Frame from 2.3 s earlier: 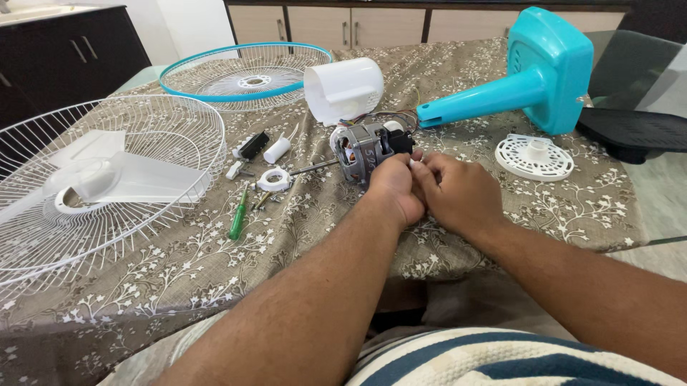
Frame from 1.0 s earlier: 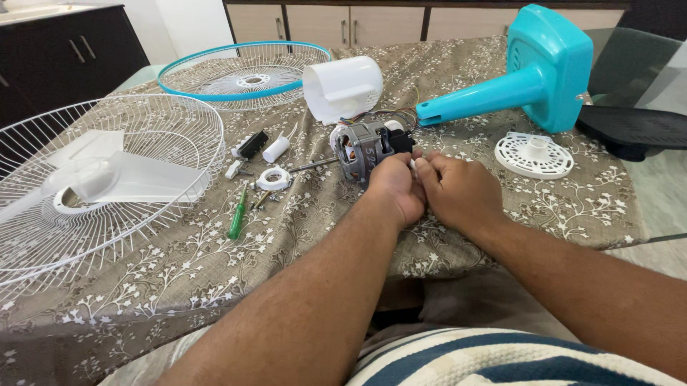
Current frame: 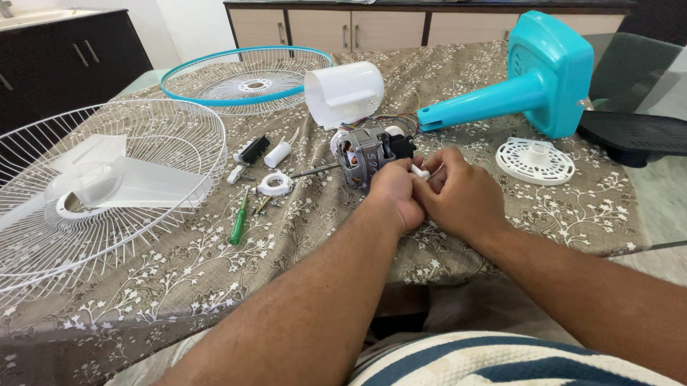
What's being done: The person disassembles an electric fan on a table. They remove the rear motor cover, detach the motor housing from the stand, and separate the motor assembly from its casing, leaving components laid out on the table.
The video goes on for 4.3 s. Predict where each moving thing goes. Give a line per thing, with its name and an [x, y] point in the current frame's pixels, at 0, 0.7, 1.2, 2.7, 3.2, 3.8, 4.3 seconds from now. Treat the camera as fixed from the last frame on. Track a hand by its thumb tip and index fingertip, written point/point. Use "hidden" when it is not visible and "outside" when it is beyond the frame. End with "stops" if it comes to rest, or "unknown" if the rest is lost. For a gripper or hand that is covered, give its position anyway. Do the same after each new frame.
white plastic oscillation knob: [420, 172] [416, 171] [420, 172] [419, 183] [282, 170] [267, 173] [255, 175]
left hand: [408, 162]/[421, 160] [408, 160]/[423, 159] [409, 160]/[423, 158] [415, 183]/[417, 187] [290, 176]/[289, 163] [284, 180]/[267, 165] [350, 183]/[319, 152]
right hand: [415, 177]/[432, 175] [419, 168]/[427, 172] [415, 177]/[430, 176] [417, 195]/[425, 184] [406, 205]/[418, 198] [407, 201]/[419, 197] [412, 178]/[417, 137]

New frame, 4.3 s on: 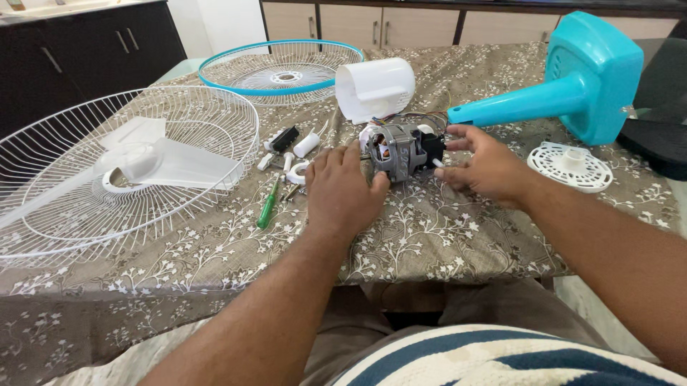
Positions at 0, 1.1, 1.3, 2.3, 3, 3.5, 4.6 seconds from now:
green screwdriver: [268, 204] [268, 204] [268, 204] [268, 204] [275, 185] [265, 190] [505, 157]
left hand: [379, 176]/[350, 143] [385, 170]/[352, 150] [386, 173]/[355, 152] [385, 173]/[355, 153] [274, 195]/[271, 179] [268, 204]/[253, 186] [452, 160]/[460, 164]
right hand: [442, 175]/[448, 135] [434, 160]/[452, 138] [434, 161]/[448, 162] [435, 161]/[446, 164] [435, 164]/[449, 161] [448, 147]/[447, 160] [520, 141]/[492, 143]

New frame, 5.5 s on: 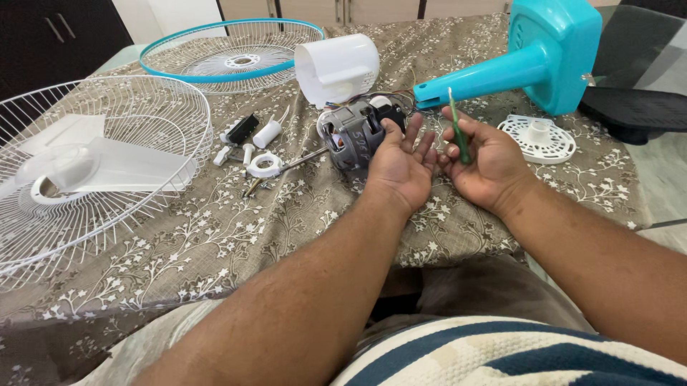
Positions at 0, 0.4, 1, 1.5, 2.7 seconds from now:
green screwdriver: [458, 132] [420, 129] [426, 134] [419, 124] [423, 116]
left hand: [385, 119]/[418, 117] [391, 129]/[422, 125] [395, 130]/[417, 129] [393, 130]/[419, 131] [400, 131]/[413, 130]
right hand: [462, 120]/[447, 113] [434, 134]/[425, 126] [420, 138]/[424, 124] [420, 130]/[421, 122] [428, 114]/[435, 116]

